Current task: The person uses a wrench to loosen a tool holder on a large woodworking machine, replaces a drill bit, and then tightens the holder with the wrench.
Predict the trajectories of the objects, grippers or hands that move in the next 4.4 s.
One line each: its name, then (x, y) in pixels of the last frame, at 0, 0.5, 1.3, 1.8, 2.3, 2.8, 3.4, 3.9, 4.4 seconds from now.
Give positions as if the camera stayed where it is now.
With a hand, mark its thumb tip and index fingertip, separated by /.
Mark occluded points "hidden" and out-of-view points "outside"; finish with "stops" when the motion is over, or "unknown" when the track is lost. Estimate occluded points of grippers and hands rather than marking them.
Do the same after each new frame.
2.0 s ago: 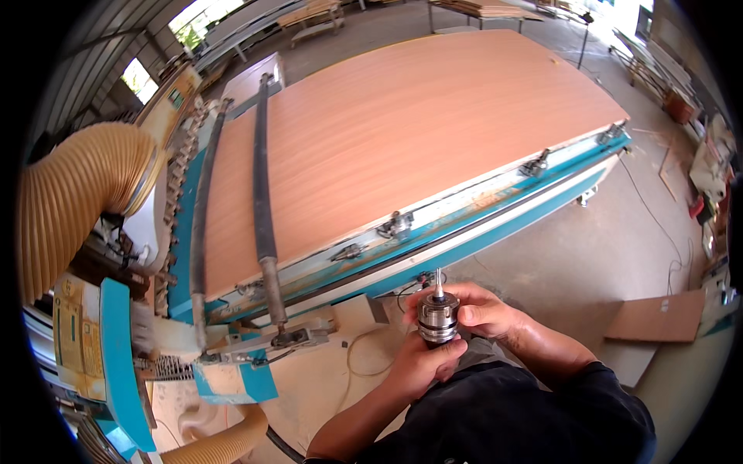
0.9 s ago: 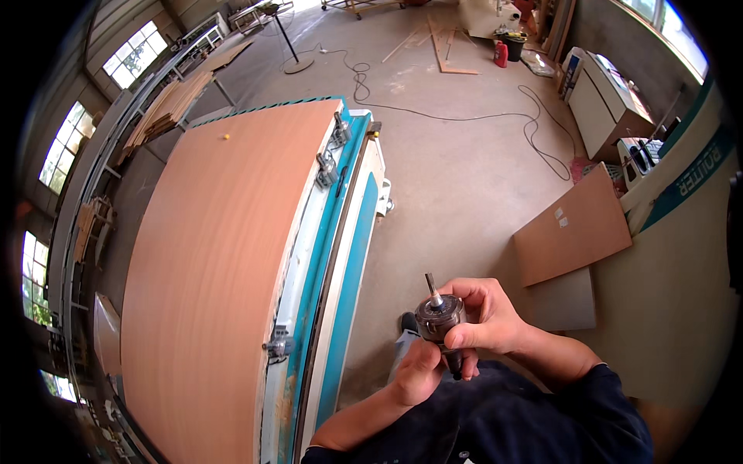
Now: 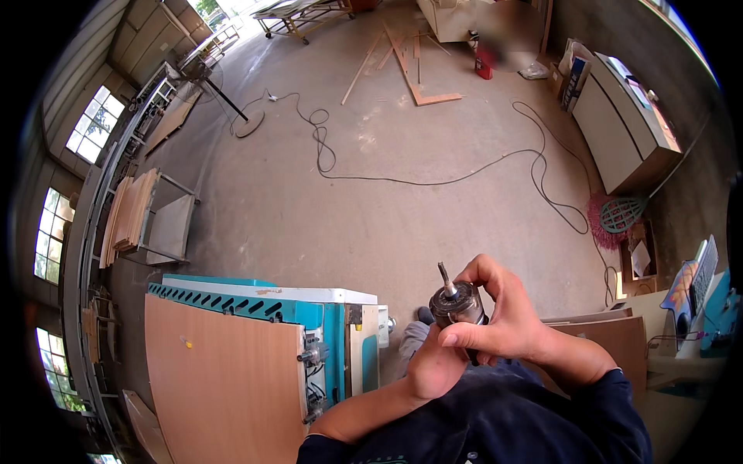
steel tapered tool holder: (463, 317) (330, 98) (235, 84) (184, 125) (153, 178) (135, 213) (127, 291) (131, 308) hidden
dark round collet nut: (454, 300) (329, 90) (234, 83) (182, 122) (152, 177) (132, 215) (126, 294) hidden hidden
steel router bit: (445, 276) (326, 78) (232, 81) (180, 118) (149, 175) (129, 217) (126, 298) hidden hidden
small clear bit case with yellow cap: (189, 345) (189, 345) (189, 345) (189, 345) (189, 345) (189, 345) (189, 345) (210, 357) (181, 367)
left hand: (431, 321)/(479, 315) (315, 98)/(349, 96) (229, 94)/(244, 83) (182, 131)/(192, 125) (159, 174)/(160, 178) (167, 311)/(171, 317) (200, 342)/(204, 345) (219, 353)/(227, 349) (194, 384)/(200, 378)
right hand: (446, 339)/(469, 300) (330, 83)/(328, 95) (232, 76)/(233, 84) (177, 115)/(182, 131) (151, 173)/(149, 182) (130, 215)/(135, 218) (128, 294)/(129, 294) (133, 306)/(132, 305) (149, 375)/(150, 375)

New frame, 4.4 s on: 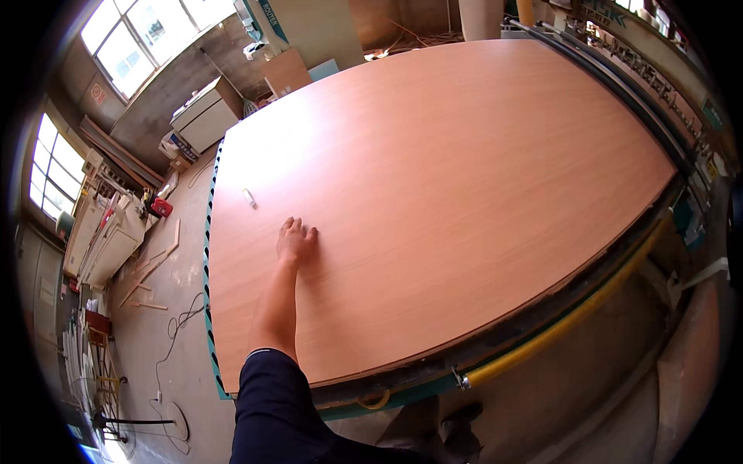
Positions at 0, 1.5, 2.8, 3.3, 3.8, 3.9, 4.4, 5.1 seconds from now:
steel tapered tool holder: hidden (618, 434) (715, 145) (702, 145) stops
small clear bit case with yellow cap: (250, 198) (564, 199) (625, 147) stops
left hand: (311, 227)/(295, 220) (543, 206)/(547, 201) (665, 175)/(659, 169) (655, 192)/(648, 178) (666, 186)/(659, 183) (670, 183)/(664, 182) (687, 158)/(684, 159) (698, 150)/(696, 143)
right hand: outside (620, 424)/(615, 431) (712, 144)/(712, 146) (703, 150)/(703, 142) (701, 149)/(702, 144) (700, 149)/(701, 144) (704, 154)/(704, 146) (697, 145)/(691, 146)

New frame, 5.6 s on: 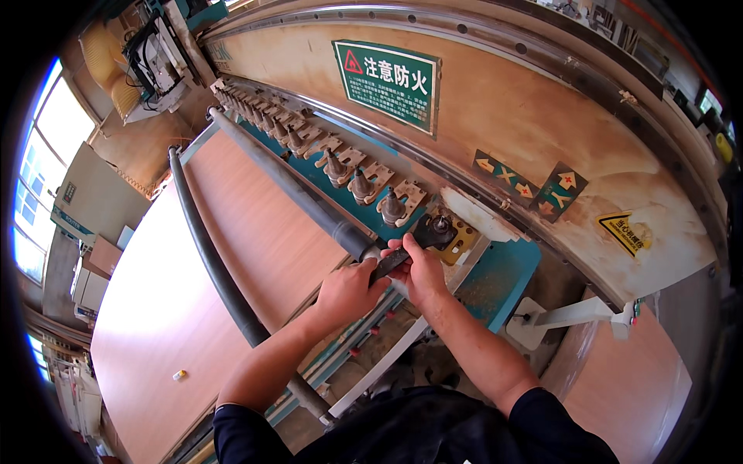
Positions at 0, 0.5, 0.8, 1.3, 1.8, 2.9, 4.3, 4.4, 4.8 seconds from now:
black collet wrench: (399, 255) (406, 252) (388, 249) (396, 241) (469, 265) (479, 309) hidden hidden hidden
left hand: (385, 283)/(375, 273) (388, 281)/(375, 269) (371, 275)/(354, 274) (378, 268)/(364, 270) (486, 306)/(461, 316) (455, 226)/(418, 199) (336, 373)/(331, 366) (332, 374)/(328, 369) (314, 387)/(310, 378)
right hand: (409, 235)/(393, 242) (402, 236)/(391, 243) (374, 241)/(366, 256) (376, 232)/(376, 256) (459, 252)/(448, 264) (489, 293)/(480, 299) unknown

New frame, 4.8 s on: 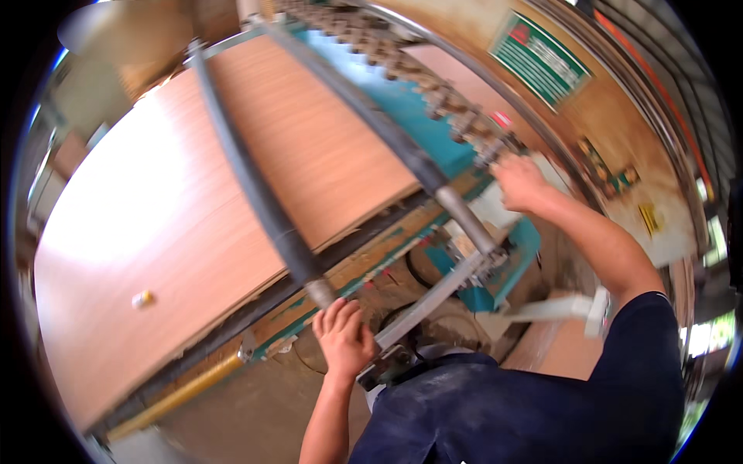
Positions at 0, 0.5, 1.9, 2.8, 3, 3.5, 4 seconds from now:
dark round collet nut: hidden (512, 192) (512, 192) (516, 185) (510, 183) (556, 187) (556, 187)
black collet wrench: hidden (504, 259) (507, 178) (492, 182) (481, 185) (514, 230) (532, 257)
left hand: (363, 327)/(362, 315) (373, 336)/(367, 321) (475, 187)/(475, 172) (468, 196)/(460, 187) (466, 191)/(460, 181) (522, 278)/(518, 257) (504, 194)/(510, 161)
right hand: (507, 193)/(503, 181) (492, 274)/(496, 280) (493, 170)/(482, 171) (474, 172)/(469, 175) (464, 162)/(458, 172) (498, 204)/(494, 219) (510, 252)/(502, 267)

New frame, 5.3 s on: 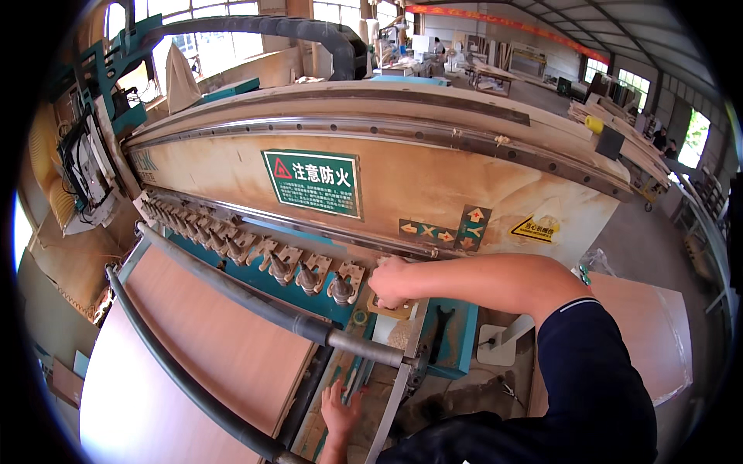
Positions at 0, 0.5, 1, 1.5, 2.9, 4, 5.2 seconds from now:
dark round collet nut: (388, 287) (389, 291) (389, 295) hidden (426, 415) hidden hidden
left hand: (357, 395)/(343, 383) (346, 399)/(339, 394) (347, 396)/(344, 396) (345, 393)/(343, 396) (433, 415)/(430, 406) outside outside
right hand: (386, 305)/(391, 292) (382, 311)/(380, 301) (390, 302)/(385, 289) (383, 308)/(374, 298) (431, 419)/(430, 436) outside (479, 381)/(482, 386)

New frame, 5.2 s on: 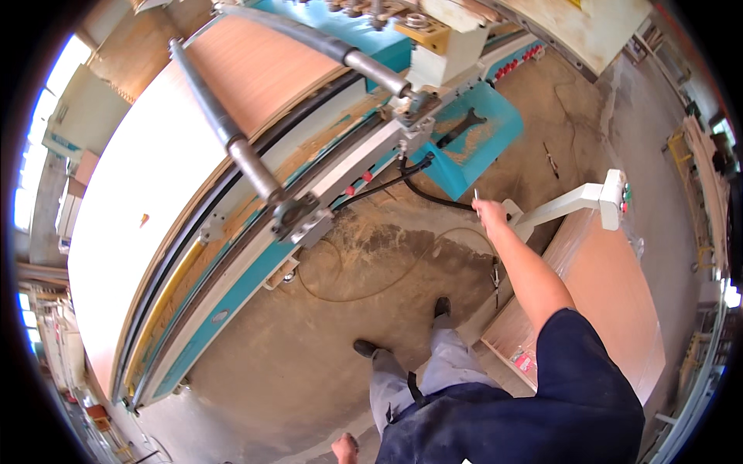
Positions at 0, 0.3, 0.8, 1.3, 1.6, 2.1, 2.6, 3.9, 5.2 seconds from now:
dark round collet nut: hidden hidden (378, 365) (394, 326) hidden hidden hidden (390, 346) (439, 324)
air blow gun with hose: (496, 276) (496, 276) (496, 276) (492, 271) (491, 268) (491, 329) (493, 369) (484, 403) (513, 422)
left hand: (348, 434)/(351, 440) (383, 402)/(388, 410) (381, 356)/(382, 361) (393, 318)/(392, 324) (398, 322)/(397, 326) (489, 339)/(478, 326) (473, 359)/(478, 366) (385, 333)/(388, 332) (423, 310)/(440, 296)
right hand: (471, 199)/(472, 207) (453, 147)/(452, 157) (480, 317)/(479, 320) (490, 284)/(492, 283) (484, 275)/(488, 277) (472, 327)/(469, 337) (487, 384)/(484, 367) (479, 414)/(487, 407) (506, 424)/(512, 411)

